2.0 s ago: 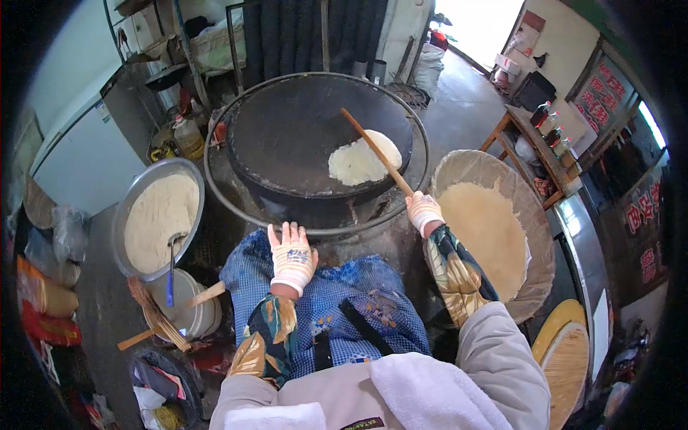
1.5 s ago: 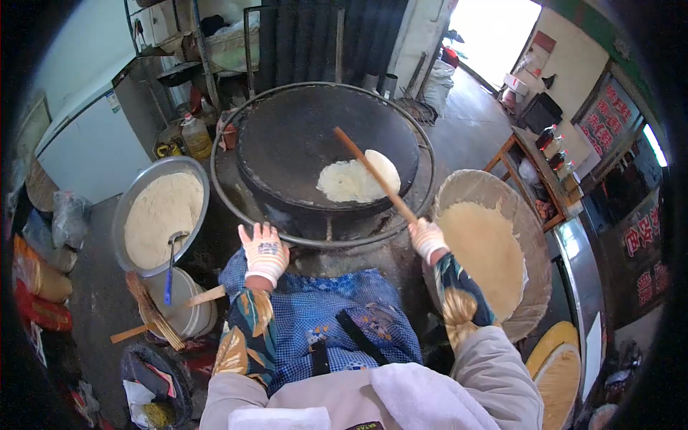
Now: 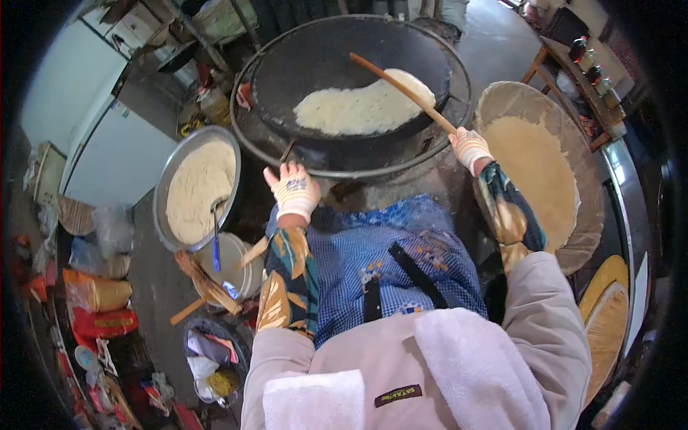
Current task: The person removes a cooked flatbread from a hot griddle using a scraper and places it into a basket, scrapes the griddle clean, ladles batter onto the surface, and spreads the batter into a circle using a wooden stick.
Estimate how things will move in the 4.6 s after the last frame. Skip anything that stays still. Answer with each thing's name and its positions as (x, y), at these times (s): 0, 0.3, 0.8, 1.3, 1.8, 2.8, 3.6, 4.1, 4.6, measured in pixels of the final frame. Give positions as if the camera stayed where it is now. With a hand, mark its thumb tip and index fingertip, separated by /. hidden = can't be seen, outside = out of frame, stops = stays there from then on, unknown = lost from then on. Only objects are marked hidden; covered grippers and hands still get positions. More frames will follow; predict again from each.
long wooden spreading stick: (406, 92) (402, 100) (388, 101) (409, 89) (422, 91) (413, 89) (410, 89) (393, 103) (413, 90)
round black rotating griddle with ring rail: (349, 77) (355, 74) (357, 69) (349, 78) (370, 82) (356, 82) (335, 82) (347, 77) (342, 82)
lump of pale batter dough: (412, 88) (411, 88) (411, 89) (415, 86) (427, 87) (419, 85) stops
left hand: (312, 183)/(299, 168) (293, 179)/(283, 162) (363, 198)/(347, 172) (336, 191)/(321, 172) (313, 189)/(299, 170) (329, 192)/(313, 173) (379, 192)/(364, 172) (352, 191)/(337, 173) (313, 188)/(305, 173)
right hand: (451, 134)/(460, 137) (449, 148)/(457, 150) (440, 145)/(450, 148) (450, 134)/(459, 138) (450, 139)/(456, 144) (452, 132)/(459, 137) (451, 134)/(461, 139) (447, 143)/(457, 146) (453, 133)/(463, 138)

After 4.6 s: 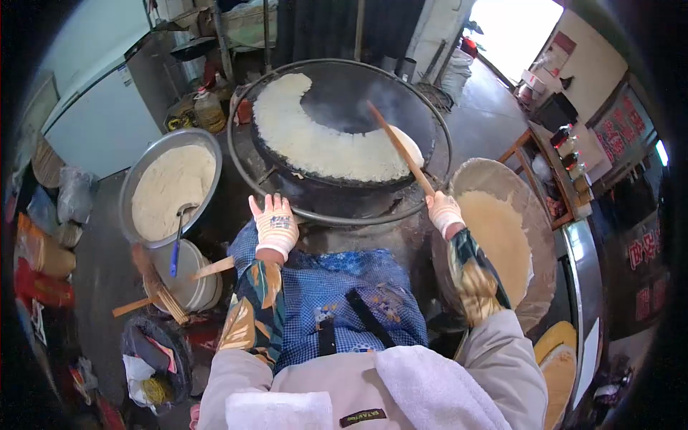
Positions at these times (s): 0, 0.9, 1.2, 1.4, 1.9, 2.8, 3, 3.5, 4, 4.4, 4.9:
long wooden spreading stick: (401, 149) (394, 152) (400, 153) (404, 152) (384, 155) (389, 153) (394, 146) (404, 153) (382, 156) (382, 162) (375, 153)
round black rotating griddle with ring rail: (342, 125) (335, 141) (335, 138) (342, 135) (339, 132) (347, 125) (344, 125) (333, 129) (338, 132) (335, 137) (335, 139)
left hand: (287, 217)/(283, 201) (315, 230)/(308, 209) (303, 223)/(293, 205) (293, 218)/(283, 200) (316, 222)/(307, 207) (293, 218)/(282, 201) (283, 213)/(273, 196) (341, 238)/(330, 218) (316, 235)/(307, 213) (295, 222)/(285, 205) (269, 208)/(261, 192)
right hand: (428, 196)/(435, 202) (423, 199)/(432, 204) (426, 198)/(434, 202) (429, 196)/(437, 201) (423, 199)/(432, 204) (425, 201)/(433, 207) (425, 196)/(431, 202) (434, 201)/(443, 206) (424, 203)/(435, 207) (424, 214)/(432, 217) (417, 202)/(428, 203)

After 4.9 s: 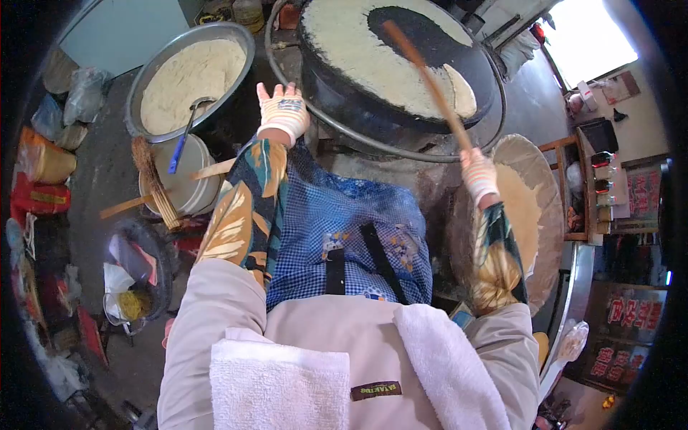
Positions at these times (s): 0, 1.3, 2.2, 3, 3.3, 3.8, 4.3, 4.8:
long wooden spreading stick: (432, 86) (464, 100) (452, 100) (439, 89) (425, 87) (457, 92) (426, 97) (434, 119)
round black rotating griddle with ring rail: (396, 56) (426, 58) (429, 50) (422, 47) (420, 45) (414, 48) stops
lump of pale batter dough: (461, 91) (470, 98) (462, 96) (462, 96) (459, 96) (466, 98) (449, 93) (418, 78)
left hand: (300, 110)/(294, 91) (326, 134)/(321, 108) (376, 174)/(377, 141) (335, 139)/(332, 115) (337, 131)/(331, 107) (357, 149)/(353, 126) (308, 114)/(308, 96) (367, 155)/(366, 129)
right hand: (463, 152)/(471, 158) (474, 156)/(477, 162) (467, 163)/(470, 171) (466, 151)/(470, 158) (455, 150)/(459, 158) (469, 149)/(473, 157) (459, 173)/(464, 181) (465, 190)/(471, 195)

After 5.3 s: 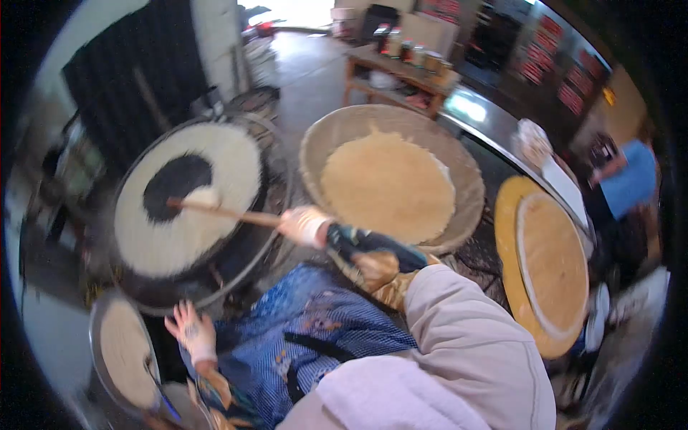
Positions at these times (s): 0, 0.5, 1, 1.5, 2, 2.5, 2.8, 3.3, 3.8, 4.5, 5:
long wooden spreading stick: (228, 213) (222, 208) (214, 204) (223, 196) (213, 211) (226, 188) (228, 183) (233, 183) (229, 187) (230, 188) (220, 186)
round black rotating griddle with ring rail: (188, 199) (190, 199) (182, 206) (181, 208) (181, 211) (190, 202) (193, 191) (190, 196) (192, 191) (189, 191) (179, 194)
lump of pale batter dough: (202, 198) (201, 200) (200, 197) (204, 190) (199, 190) (200, 177) stops
left hand: (204, 318)/(188, 303) (189, 320)/(175, 309) (193, 309)/(180, 300) (221, 310)/(204, 299) (196, 315)/(183, 307) (171, 320)/(157, 308) (234, 311)/(216, 298) (200, 314)/(187, 306) (174, 309)/(161, 299) (211, 316)/(194, 306) (170, 307)/(154, 297)
right hand: (284, 230)/(293, 230) (283, 220)/(290, 218) (268, 215)/(279, 213) (279, 203)/(290, 200) (272, 212)/(283, 207) (275, 208)/(282, 208) (273, 199)/(284, 199) (287, 197)/(296, 194) (280, 203)/(289, 201) (282, 199)/(292, 198) (273, 197)/(284, 194)

